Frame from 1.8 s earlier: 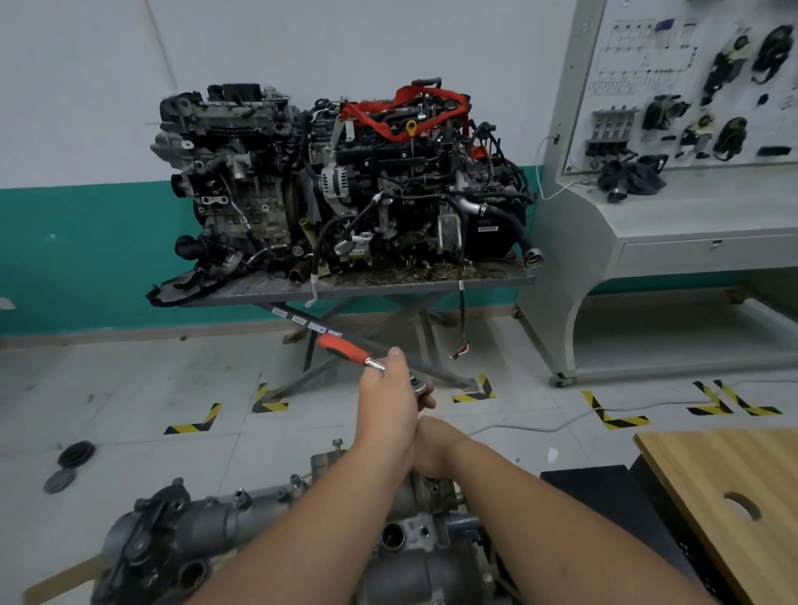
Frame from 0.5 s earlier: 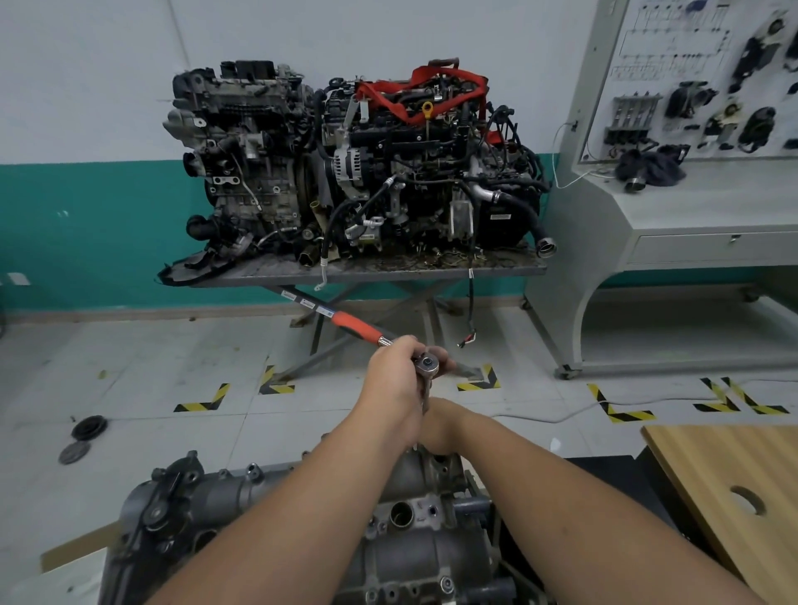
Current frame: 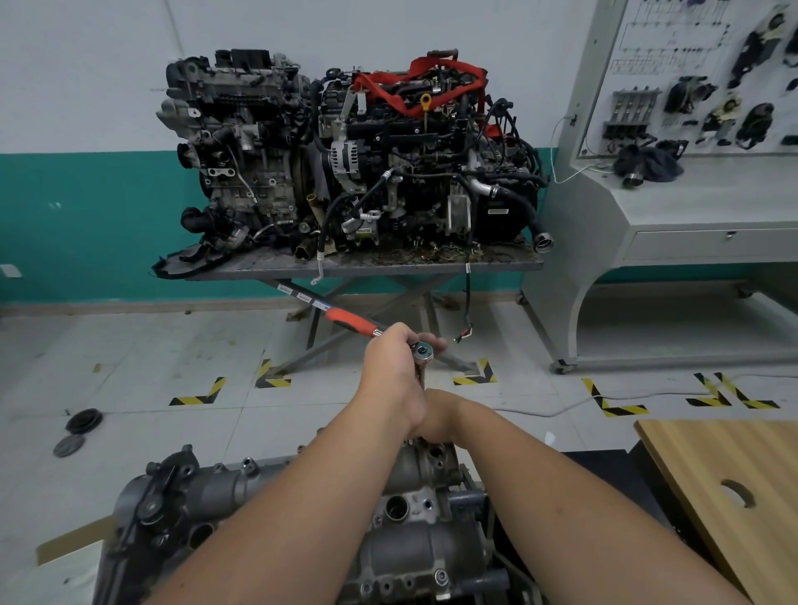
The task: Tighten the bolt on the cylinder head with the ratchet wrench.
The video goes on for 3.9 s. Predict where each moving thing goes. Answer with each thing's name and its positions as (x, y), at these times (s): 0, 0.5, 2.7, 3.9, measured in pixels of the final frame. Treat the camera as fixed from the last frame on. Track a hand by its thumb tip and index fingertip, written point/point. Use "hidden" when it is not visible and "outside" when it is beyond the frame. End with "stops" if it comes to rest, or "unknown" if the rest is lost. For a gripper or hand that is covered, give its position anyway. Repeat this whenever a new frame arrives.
red-handled ratchet wrench with extension: (377, 333) (356, 348) (421, 323) (383, 339)

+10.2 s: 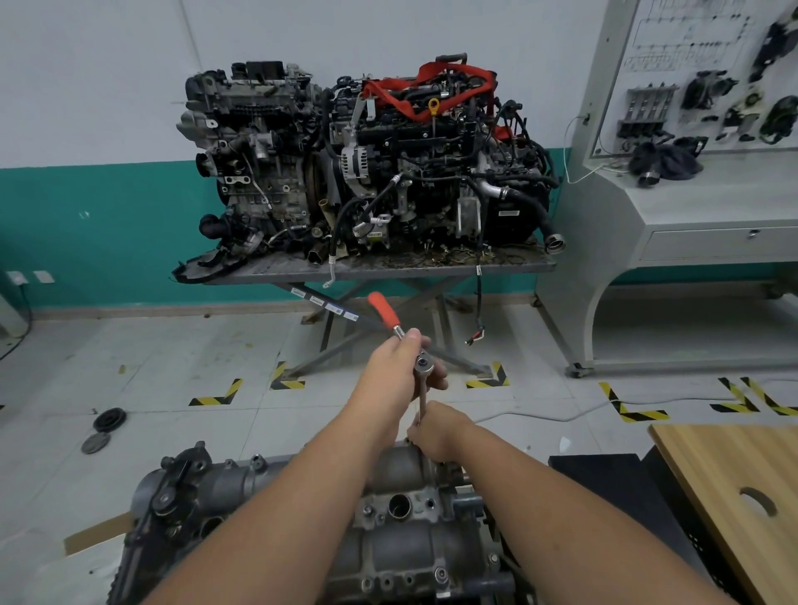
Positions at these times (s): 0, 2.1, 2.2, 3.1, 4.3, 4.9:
red-handled ratchet wrench with extension: (399, 332) (413, 327) (439, 330) (386, 342) (399, 404) (390, 337)
left hand: (410, 332)/(429, 346) (419, 344)/(430, 354) (431, 345)/(435, 357) (403, 333)/(420, 340) (415, 350)/(426, 336) (404, 342)/(424, 350)

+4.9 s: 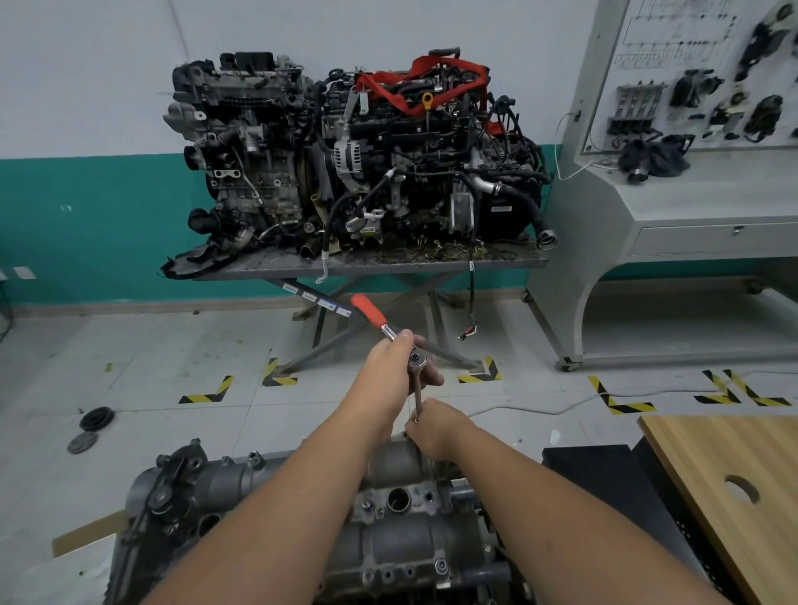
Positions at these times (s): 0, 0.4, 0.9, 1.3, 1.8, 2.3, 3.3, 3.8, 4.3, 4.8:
red-handled ratchet wrench with extension: (388, 332) (456, 337) (399, 389) (377, 345) (419, 321) (398, 381) (470, 346) (439, 374) (394, 329) (422, 318)
left hand: (403, 336)/(423, 345) (443, 341)/(433, 354) (415, 337)/(429, 330) (400, 335)/(424, 350) (424, 331)/(430, 344) (408, 333)/(421, 325) (459, 348)/(451, 371) (451, 350)/(428, 320) (417, 329)/(428, 337) (426, 335)/(428, 352)
right hand: (412, 421)/(417, 424) (411, 421)/(418, 429) (410, 421)/(409, 413) (411, 420)/(417, 428) (411, 422)/(418, 428) (430, 417)/(423, 414) (412, 420)/(421, 424) unknown

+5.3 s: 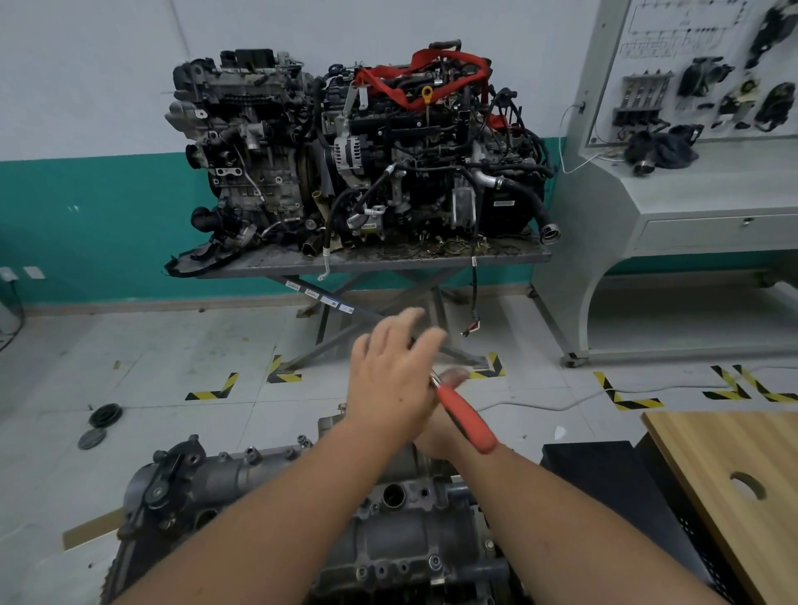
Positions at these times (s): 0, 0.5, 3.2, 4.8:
red-handled ratchet wrench with extension: (439, 385) (375, 335) (355, 356) (373, 331)
left hand: (463, 361)/(441, 348) (397, 330)/(415, 345) (379, 326)/(416, 328) (391, 321)/(403, 333)

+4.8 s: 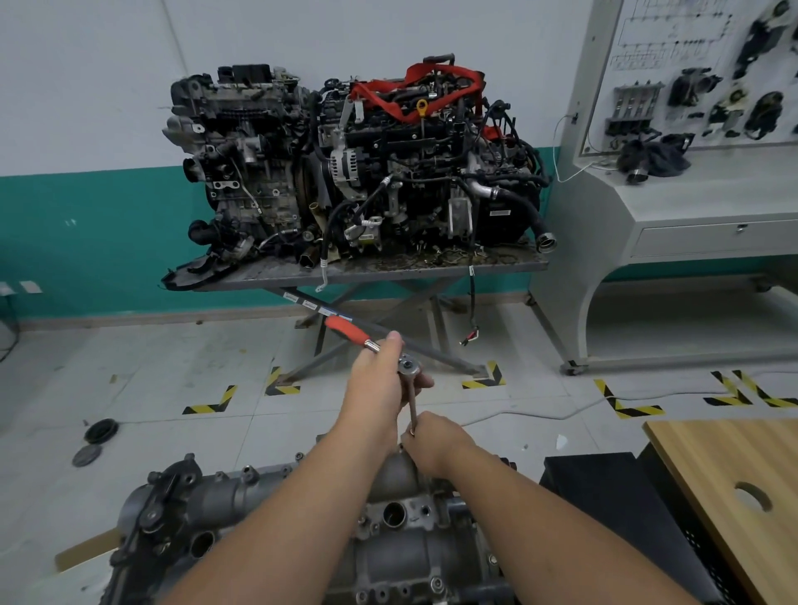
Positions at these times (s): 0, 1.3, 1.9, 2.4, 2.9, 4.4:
red-handled ratchet wrench with extension: (372, 346) (389, 398) (372, 350) (425, 335) (377, 398) (352, 356)
left hand: (389, 337)/(402, 348) (390, 344)/(413, 334) (396, 341)/(408, 359) (421, 352)/(425, 364) (385, 342)/(412, 343) (374, 337)/(416, 353)

